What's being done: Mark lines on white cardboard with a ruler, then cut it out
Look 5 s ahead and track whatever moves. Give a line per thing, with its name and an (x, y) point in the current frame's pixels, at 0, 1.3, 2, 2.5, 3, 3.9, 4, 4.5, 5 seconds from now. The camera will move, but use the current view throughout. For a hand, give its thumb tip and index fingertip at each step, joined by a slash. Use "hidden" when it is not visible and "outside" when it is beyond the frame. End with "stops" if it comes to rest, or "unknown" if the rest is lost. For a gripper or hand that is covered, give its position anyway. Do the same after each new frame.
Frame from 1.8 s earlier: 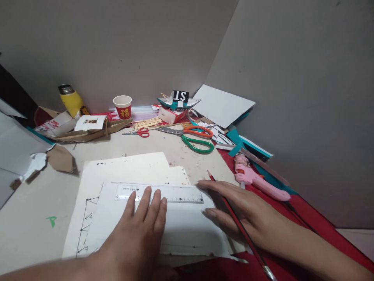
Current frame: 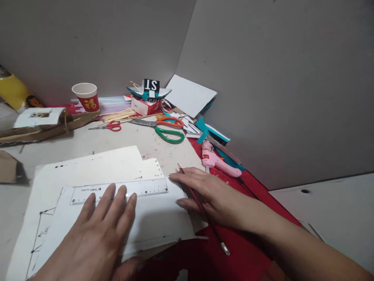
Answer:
red and black pencil: (203, 208) (202, 210) (197, 206) (198, 208) (200, 212) (201, 212) (201, 212) (199, 209) (195, 204)
left hand: (132, 248)/(139, 199) (137, 257)/(137, 200) (148, 267)/(135, 198) (137, 273)/(134, 198) (134, 261)/(136, 199) (133, 260)/(137, 199) (134, 263)/(136, 199) (139, 264)/(136, 198) (139, 270)/(136, 199)

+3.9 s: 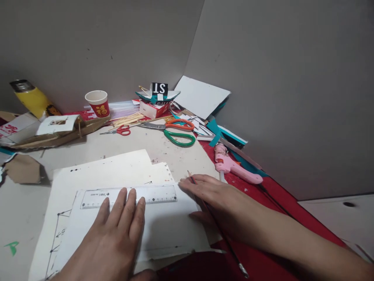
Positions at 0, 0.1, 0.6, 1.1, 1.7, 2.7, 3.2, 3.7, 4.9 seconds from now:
clear plastic ruler: (130, 197) (130, 196) (131, 197) (134, 198) (136, 198) (134, 210) (134, 203) stops
red and black pencil: (217, 222) (217, 222) (214, 219) (210, 213) (208, 211) (218, 226) stops
white cardboard sheet: (131, 226) (131, 226) (131, 226) (131, 226) (131, 226) (138, 235) (138, 234) (135, 236) (135, 236)
left hand: (144, 268)/(147, 204) (146, 271)/(146, 204) (151, 272)/(146, 203) (151, 279)/(146, 203) (152, 269)/(146, 203) (149, 267)/(148, 216) (154, 270)/(149, 211) stops

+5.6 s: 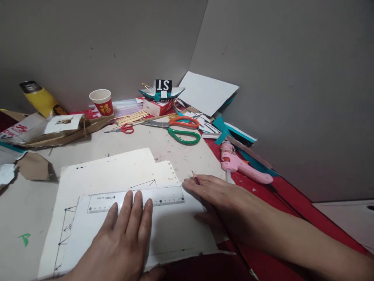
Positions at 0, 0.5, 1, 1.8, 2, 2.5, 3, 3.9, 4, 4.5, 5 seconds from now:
clear plastic ruler: (137, 200) (136, 202) (141, 204) (139, 207) (138, 208) (146, 220) (148, 237) (170, 241) (220, 226) (204, 218) (202, 204)
red and black pencil: (223, 224) (227, 224) (215, 213) (223, 224) (223, 223) (222, 223) (225, 224) (296, 238) (313, 201) (245, 212) (248, 195)
white cardboard sheet: (140, 227) (140, 227) (140, 227) (140, 227) (140, 227) (140, 227) (140, 227) (140, 227) (130, 240) (126, 225) (125, 224)
left hand: (156, 263)/(153, 207) (148, 261)/(153, 210) (152, 273)/(152, 208) (152, 270)/(154, 216) (154, 276)/(156, 214) (147, 254)/(160, 223) (139, 252)/(143, 245) (166, 258)/(161, 255) (160, 274)/(169, 234) (141, 261)/(169, 224) (147, 232)/(154, 196)
right hand: (199, 209)/(181, 188) (199, 209)/(183, 189) (203, 210)/(181, 192) (199, 206)/(182, 187) (199, 207)/(182, 188) (198, 209)/(181, 189) (197, 209)/(182, 187) (190, 202)/(189, 203) (215, 179)/(204, 172) (194, 208)/(188, 192) (193, 182)/(187, 165)

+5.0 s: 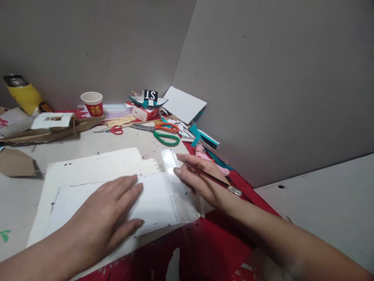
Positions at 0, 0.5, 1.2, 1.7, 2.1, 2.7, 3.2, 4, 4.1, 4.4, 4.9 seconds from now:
clear plastic ruler: (180, 187) (190, 193) (186, 176) (156, 166) (156, 163) (137, 156) (135, 155) (114, 157) (98, 164) (116, 192) (112, 197)
red and black pencil: (209, 176) (220, 172) (207, 169) (159, 168) (156, 165) (187, 157) (182, 168) (187, 165) (191, 159) (184, 179) (192, 159)
white cardboard sheet: (115, 214) (112, 240) (104, 225) (131, 216) stops
left hand: (135, 216)/(142, 187) (122, 196)/(114, 202) (122, 164)/(106, 180) (111, 161)/(109, 166) (132, 158)/(129, 163) (115, 143)/(111, 147) (112, 142)/(110, 138) (104, 130)/(98, 132) (108, 128)/(101, 135) (152, 169)/(136, 181) (149, 179)/(139, 189)
right hand: (173, 170)/(169, 160) (184, 158)/(177, 146) (177, 150)/(165, 136) (146, 160)/(133, 158) (145, 158)/(134, 156) (160, 154)/(156, 150) (154, 160)/(151, 152) (158, 154)/(154, 149) (165, 145)/(160, 138) (153, 173)/(151, 160) (154, 162)/(158, 162)

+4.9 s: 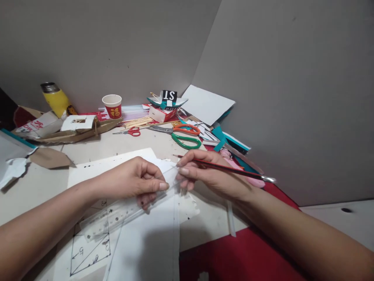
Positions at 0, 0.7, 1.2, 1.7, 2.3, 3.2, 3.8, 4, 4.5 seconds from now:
clear plastic ruler: (133, 203) (176, 174) (177, 173) (177, 173) (178, 174) (179, 175) (177, 174) stops
left hand: (173, 188)/(162, 197) (148, 164)/(147, 169) (145, 166)/(146, 167) (144, 166)/(145, 167) (144, 167)/(144, 168) (144, 166)/(144, 168) (144, 167)/(145, 168) stops
right hand: (178, 169)/(180, 169) (190, 178)/(185, 174) (192, 175)/(186, 172) (193, 176)/(186, 173) (191, 179)/(186, 175) (191, 178)/(186, 176) (190, 179)/(186, 178) (191, 176)/(187, 175) (191, 176)/(186, 175)

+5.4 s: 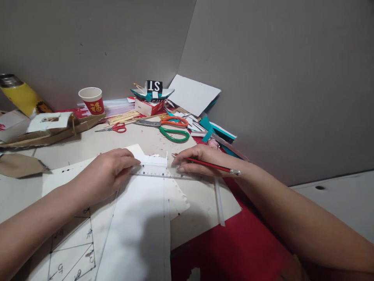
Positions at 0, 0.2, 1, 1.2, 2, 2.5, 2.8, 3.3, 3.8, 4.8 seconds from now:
clear plastic ruler: (165, 168) (165, 168) (164, 169) (163, 169) (151, 169) (151, 169) (152, 168) (153, 169) (148, 168) (144, 170)
red and black pencil: (206, 164) (205, 165) (202, 177) (203, 181) (202, 185) (202, 185) (201, 184) (201, 184) (241, 196) (158, 180)
left hand: (130, 167)/(141, 169) (128, 170)/(142, 174) (132, 169)/(141, 171) (133, 169)/(141, 170) (132, 166)/(138, 168) (132, 167)/(138, 169) (131, 166)/(141, 168) (135, 168)/(141, 170) (132, 168)/(142, 170) (127, 170)/(134, 179)
right hand: (178, 170)/(174, 169) (178, 171)/(173, 171) (178, 175)/(179, 173) (179, 178)/(178, 174) (181, 177)/(171, 169) (180, 180)/(170, 170) (179, 180)/(169, 170) (178, 179)/(169, 170) (180, 175)/(158, 169) (135, 180)/(132, 183)

